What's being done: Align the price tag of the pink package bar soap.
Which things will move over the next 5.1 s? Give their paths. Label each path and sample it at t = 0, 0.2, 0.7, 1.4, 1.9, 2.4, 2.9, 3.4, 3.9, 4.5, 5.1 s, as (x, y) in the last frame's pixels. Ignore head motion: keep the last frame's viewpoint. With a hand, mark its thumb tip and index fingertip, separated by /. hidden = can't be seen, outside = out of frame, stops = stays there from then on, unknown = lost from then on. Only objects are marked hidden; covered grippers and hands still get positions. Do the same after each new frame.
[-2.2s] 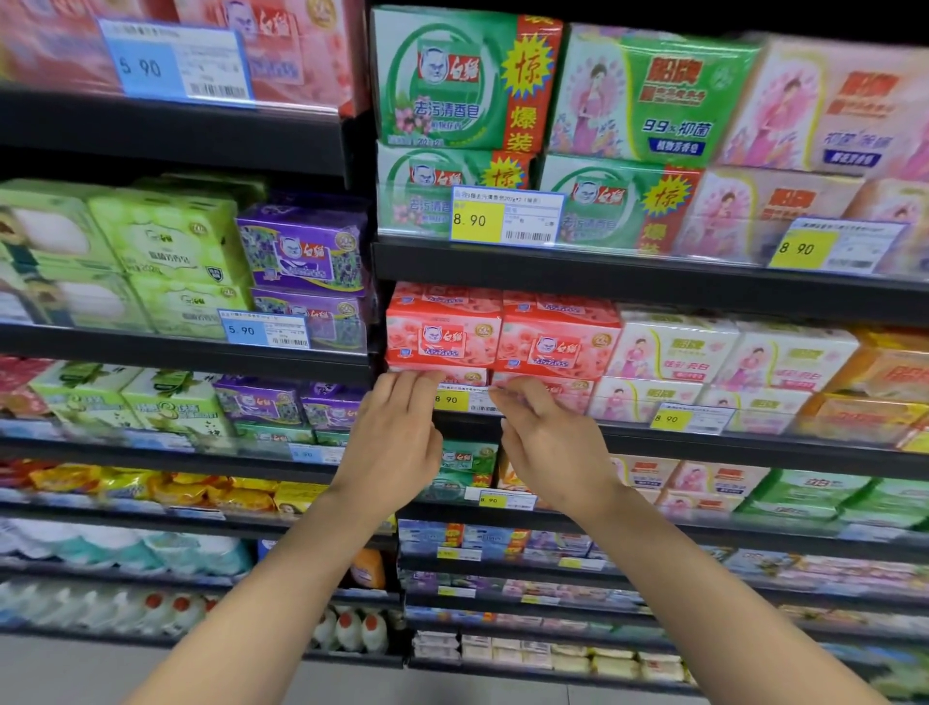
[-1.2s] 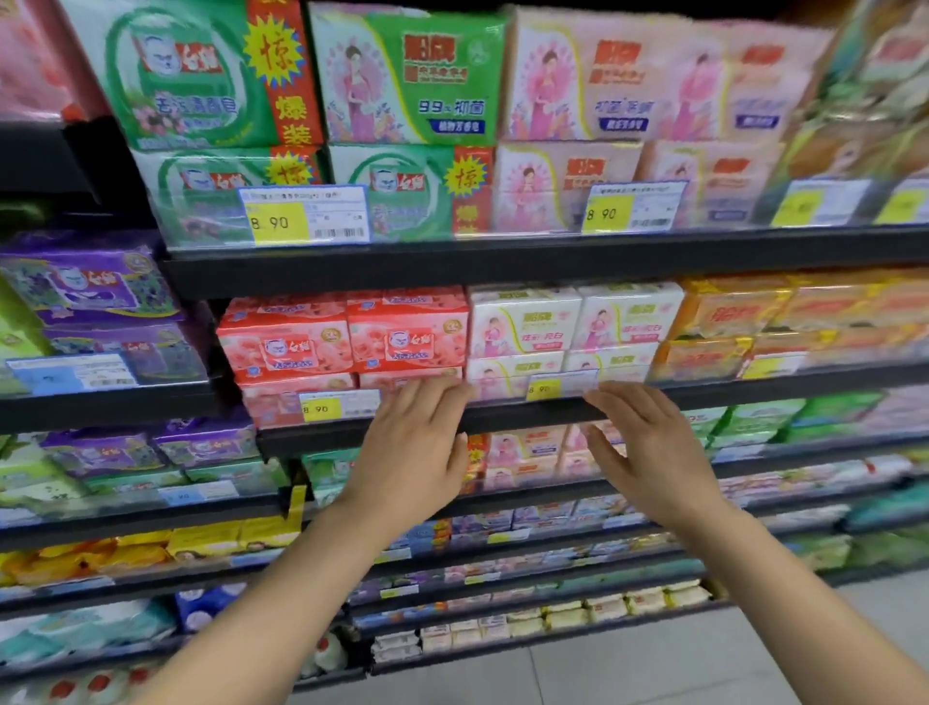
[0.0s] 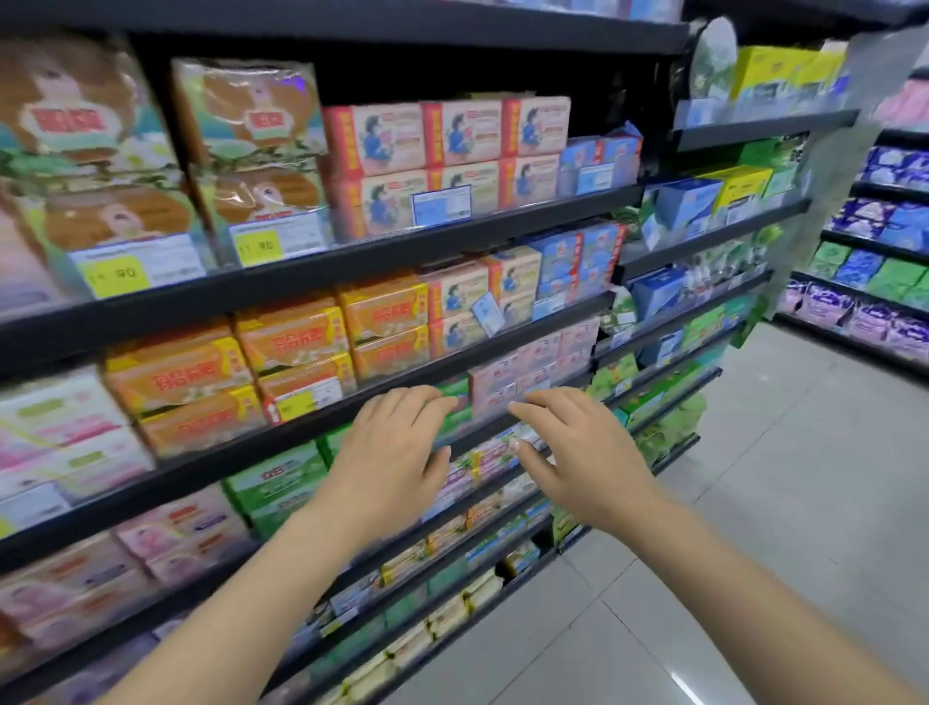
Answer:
blue 9.00 price tag: (488, 314) (488, 314) (488, 314) (488, 314) (488, 314) (487, 317) (485, 321) (476, 326) (473, 330) (468, 336) (475, 331)
left hand: (442, 452)/(448, 405) (472, 424)/(476, 382) (482, 373)/(468, 346) (473, 363)/(456, 340) (475, 361)/(452, 342) (478, 356)/(457, 339) (472, 358)/(458, 337) (463, 361)/(451, 341) (454, 363)/(443, 343) (457, 362)/(442, 338) (489, 338)/(471, 321)
right hand: (519, 436)/(519, 412) (561, 410)/(553, 389) (560, 359)/(557, 346) (519, 318)/(506, 308) (513, 314)/(498, 304) (513, 316)/(497, 306) (501, 313)/(496, 311) (500, 325)/(485, 310) (503, 327)/(485, 315) (491, 339)/(475, 328) (527, 319)/(512, 310)

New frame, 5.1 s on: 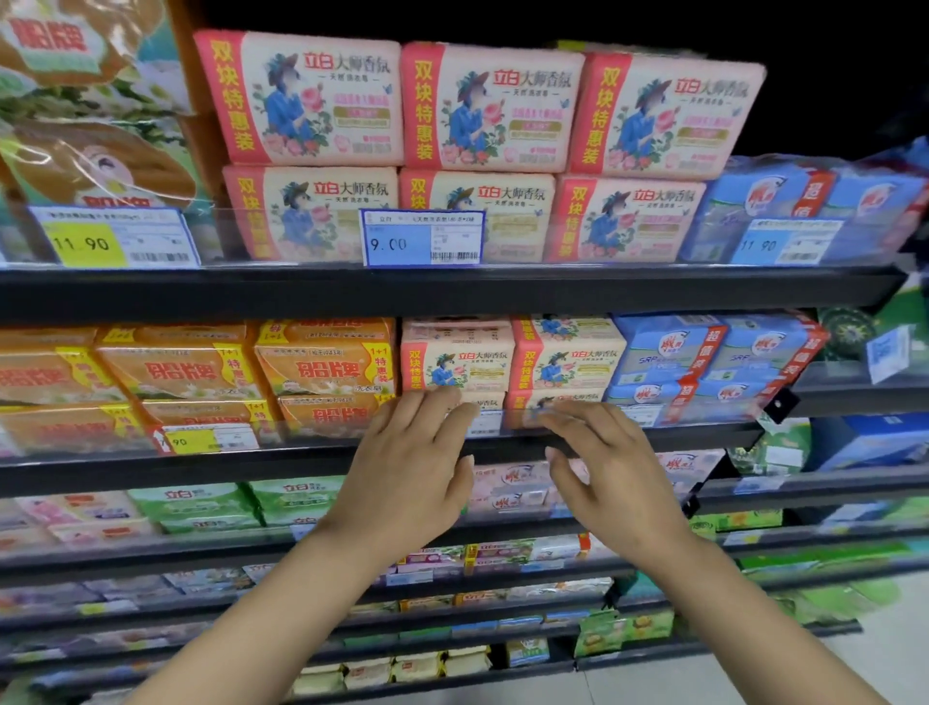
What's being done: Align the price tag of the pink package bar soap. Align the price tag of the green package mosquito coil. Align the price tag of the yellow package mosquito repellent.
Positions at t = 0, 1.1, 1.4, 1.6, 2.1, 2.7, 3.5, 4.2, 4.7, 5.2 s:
blue 3.50 price tag: (888, 353) (888, 353) (888, 353) (888, 353) (888, 353) (878, 355) (865, 367) (858, 375) (843, 375) (843, 375)
left hand: (466, 458)/(464, 413) outside outside outside (883, 422)/(854, 383) (858, 408)/(834, 372) (861, 397)/(848, 351) (870, 394)/(833, 362) outside outside
right hand: (553, 445)/(543, 414) outside outside outside outside outside/(902, 346) (910, 358)/(884, 347) (913, 369)/(887, 350) outside outside

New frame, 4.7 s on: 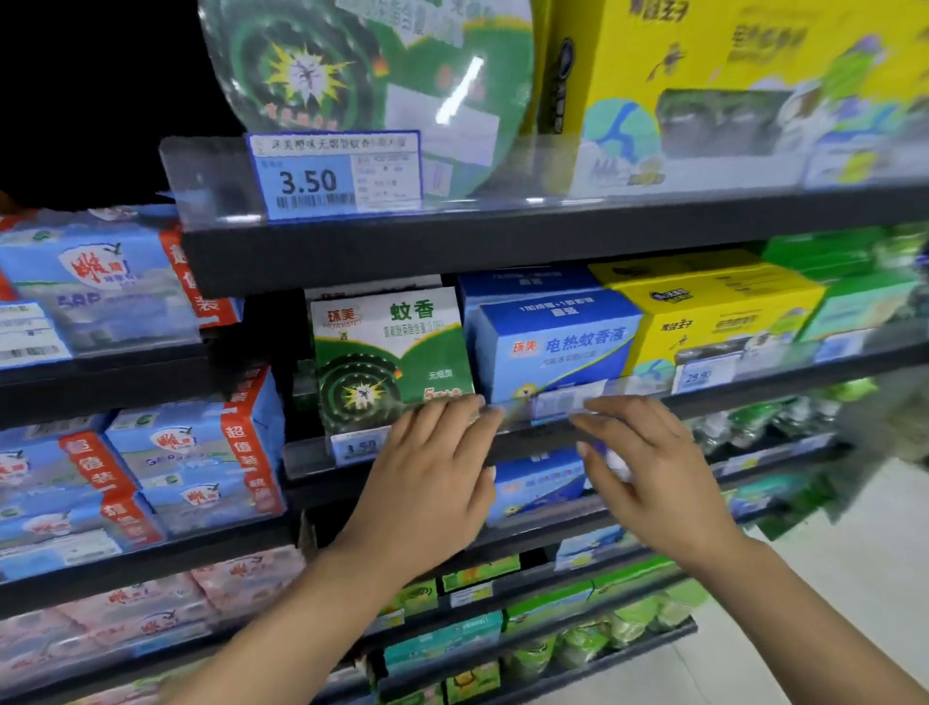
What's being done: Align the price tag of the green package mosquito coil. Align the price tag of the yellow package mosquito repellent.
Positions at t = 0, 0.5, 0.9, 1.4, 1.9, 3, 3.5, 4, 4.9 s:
left hand: (486, 465)/(485, 415) (668, 424)/(645, 387) (724, 417)/(691, 382) (814, 400)/(789, 370) (898, 373)/(864, 347) (902, 365)/(869, 340) (898, 368)/(868, 340) (903, 371)/(870, 341) (836, 394)/(793, 366)
right hand: (584, 441)/(573, 416) (776, 406)/(753, 383) (787, 406)/(764, 378) (883, 407)/(858, 386) outside outside/(923, 311) outside/(915, 315) (923, 356)/(912, 318) (885, 374)/(863, 346)

